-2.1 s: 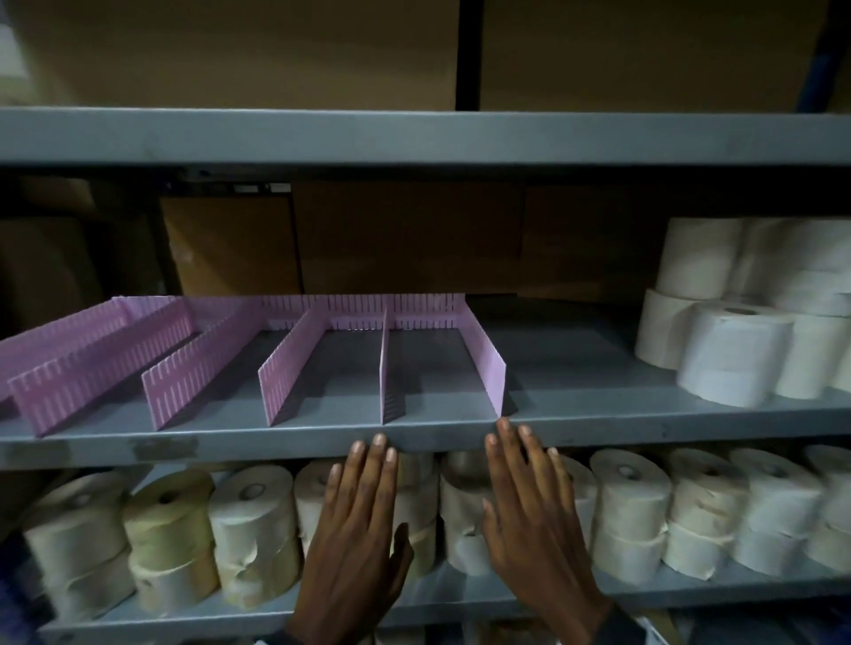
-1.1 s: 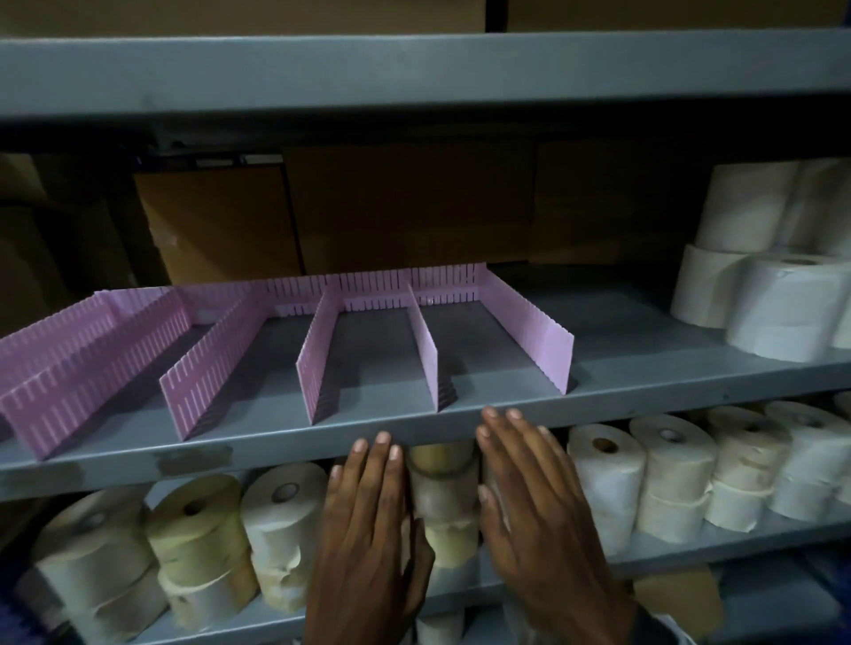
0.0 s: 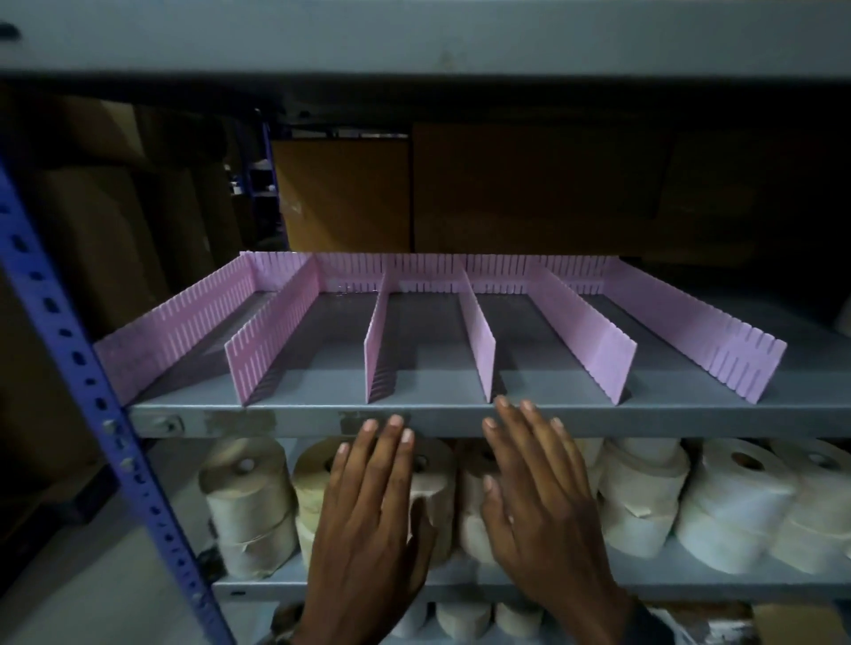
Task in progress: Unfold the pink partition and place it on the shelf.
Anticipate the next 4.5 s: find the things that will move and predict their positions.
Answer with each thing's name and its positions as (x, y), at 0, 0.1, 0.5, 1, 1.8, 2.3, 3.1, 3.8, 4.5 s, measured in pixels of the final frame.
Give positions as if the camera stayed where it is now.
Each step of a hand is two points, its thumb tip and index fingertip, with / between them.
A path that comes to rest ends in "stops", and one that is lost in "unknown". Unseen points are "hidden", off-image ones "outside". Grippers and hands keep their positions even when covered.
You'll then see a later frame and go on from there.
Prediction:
left hand: (414, 505)/(399, 443) (386, 511)/(373, 448) (378, 507)/(377, 423) (368, 495)/(371, 426) (310, 497)/(303, 433) (264, 507)/(258, 431) (149, 533)/(144, 458) (155, 522)/(152, 438) (149, 541)/(174, 475)
right hand: (496, 480)/(490, 419) (481, 479)/(476, 418) (480, 482)/(475, 428) (476, 476)/(472, 420) (408, 488)/(408, 432) (363, 477)/(358, 424) (246, 483)/(229, 433) (248, 482)/(231, 434) (239, 523)/(240, 480)

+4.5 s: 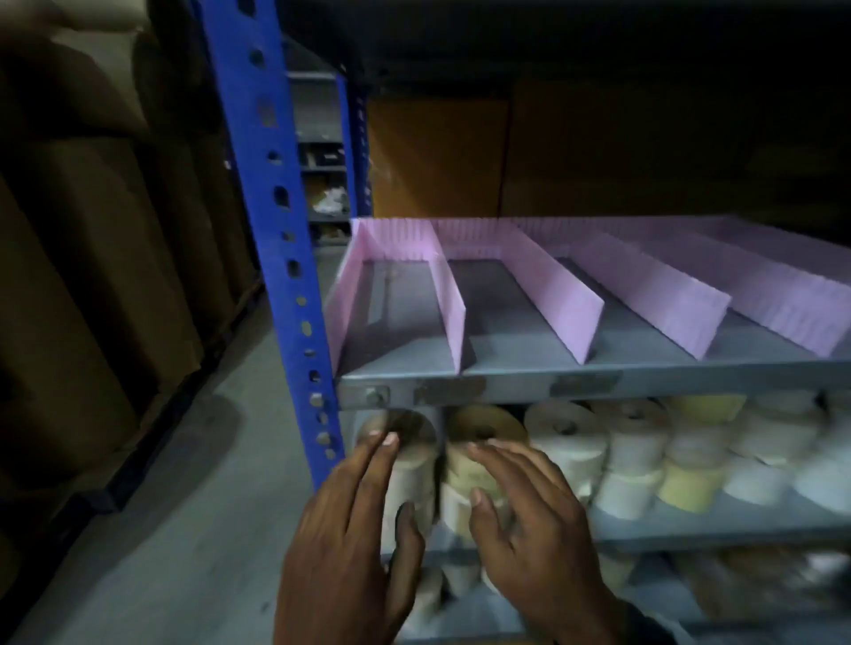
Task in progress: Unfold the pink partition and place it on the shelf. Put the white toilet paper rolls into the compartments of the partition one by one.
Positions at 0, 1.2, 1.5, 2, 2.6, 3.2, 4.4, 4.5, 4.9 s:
white toilet paper roll: hidden outside outside outside outside outside (387, 412) (382, 384) (387, 329)
left hand: (412, 514)/(403, 449) outside outside outside outside outside outside/(434, 523) (476, 609)/(433, 483) (458, 506)/(418, 409)
right hand: (484, 493)/(470, 451) outside outside outside outside outside (381, 407)/(368, 350) (379, 359)/(370, 313) (378, 298)/(381, 283)

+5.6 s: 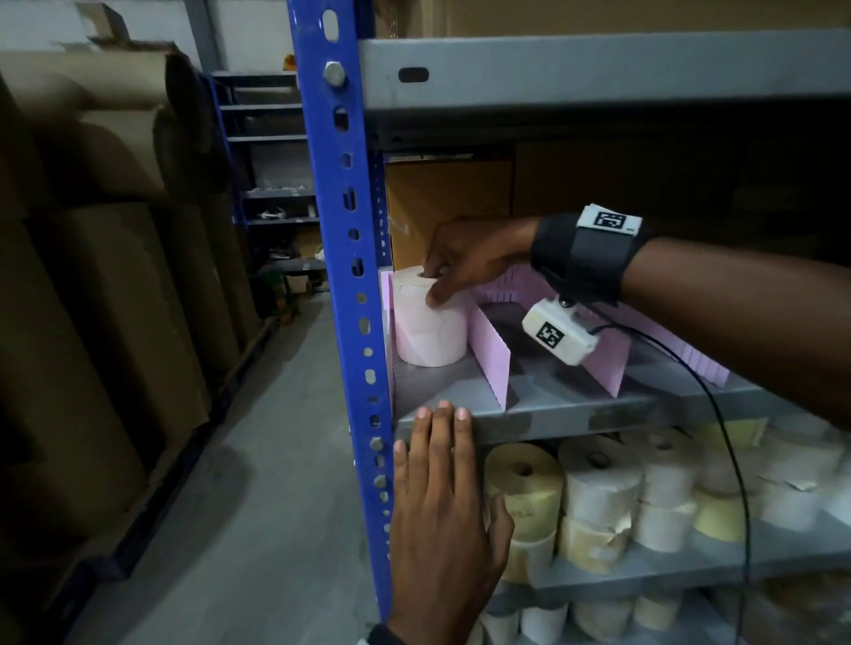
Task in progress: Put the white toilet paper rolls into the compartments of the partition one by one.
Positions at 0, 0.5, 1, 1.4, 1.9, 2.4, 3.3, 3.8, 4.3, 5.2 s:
white toilet paper roll: (429, 317) (424, 299) (421, 293) (421, 292) (416, 276) stops
left hand: (497, 517)/(455, 427) (502, 517)/(457, 424) (503, 519)/(457, 427) (506, 523)/(460, 427) (521, 584)/(476, 467) outside outside outside outside outside
right hand: (425, 300)/(445, 298) (416, 284)/(436, 277) (415, 273)/(429, 267) (416, 264)/(429, 261) (540, 387)/(529, 351) outside outside outside outside outside

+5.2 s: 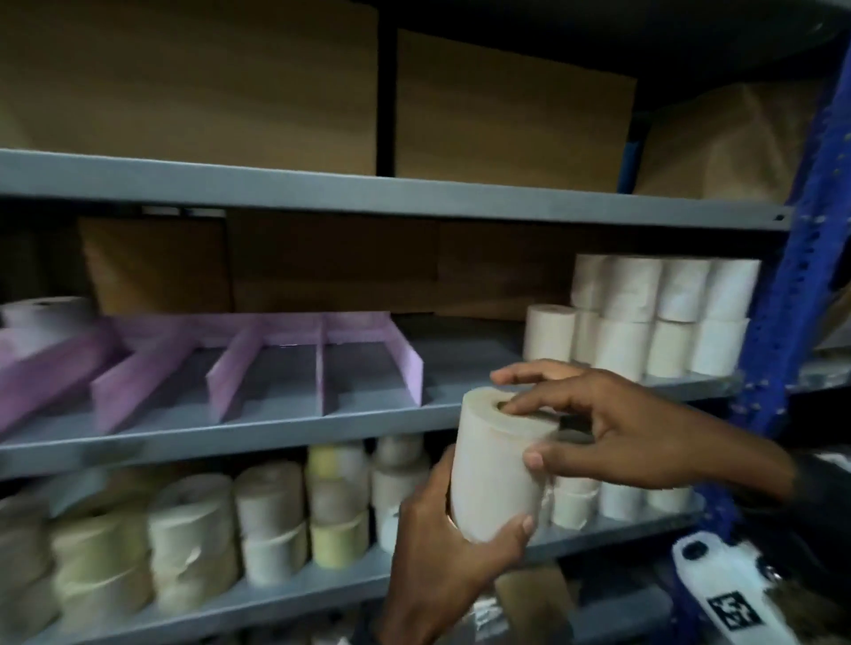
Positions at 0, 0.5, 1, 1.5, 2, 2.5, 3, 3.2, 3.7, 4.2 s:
white toilet paper roll: (500, 465) outside outside outside outside outside outside stops
left hand: (529, 525)/(488, 440) outside/(75, 610) outside outside outside outside outside outside outside outside
right hand: (525, 459)/(493, 416) outside/(5, 644) outside outside outside outside outside outside outside outside

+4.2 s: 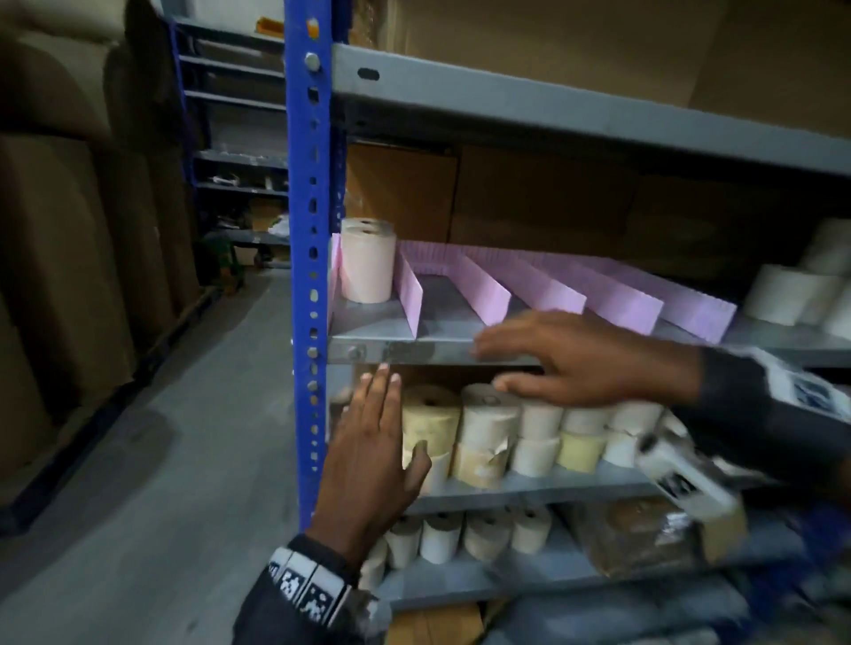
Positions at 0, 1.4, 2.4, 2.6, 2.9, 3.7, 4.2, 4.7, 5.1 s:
white toilet paper roll: (779, 294) (779, 294) (809, 293) outside outside outside (547, 604) (397, 437) (384, 329)
left hand: (424, 447)/(397, 380) outside/(849, 303) (830, 302)/(813, 279) outside outside outside/(811, 500) outside/(499, 540) (435, 524)/(354, 438) (424, 470)/(397, 404)
right hand: (494, 382)/(467, 353) outside (815, 274)/(823, 279) outside outside outside outside/(554, 559) (407, 458)/(384, 380) (384, 327)/(375, 277)

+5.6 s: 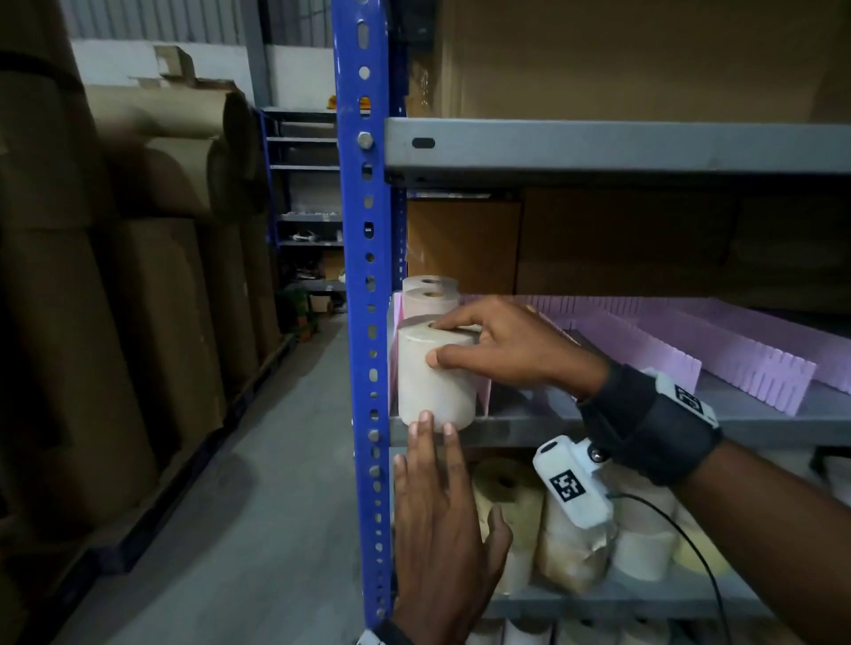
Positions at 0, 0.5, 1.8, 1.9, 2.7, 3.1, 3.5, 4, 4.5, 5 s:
white toilet paper roll: (437, 374) (436, 358) (430, 353) stops
left hand: (494, 529)/(449, 434) (490, 510)/(452, 434) outside outside outside outside outside outside outside outside
right hand: (431, 357)/(428, 326) (437, 339)/(431, 313) outside outside outside outside outside outside outside outside

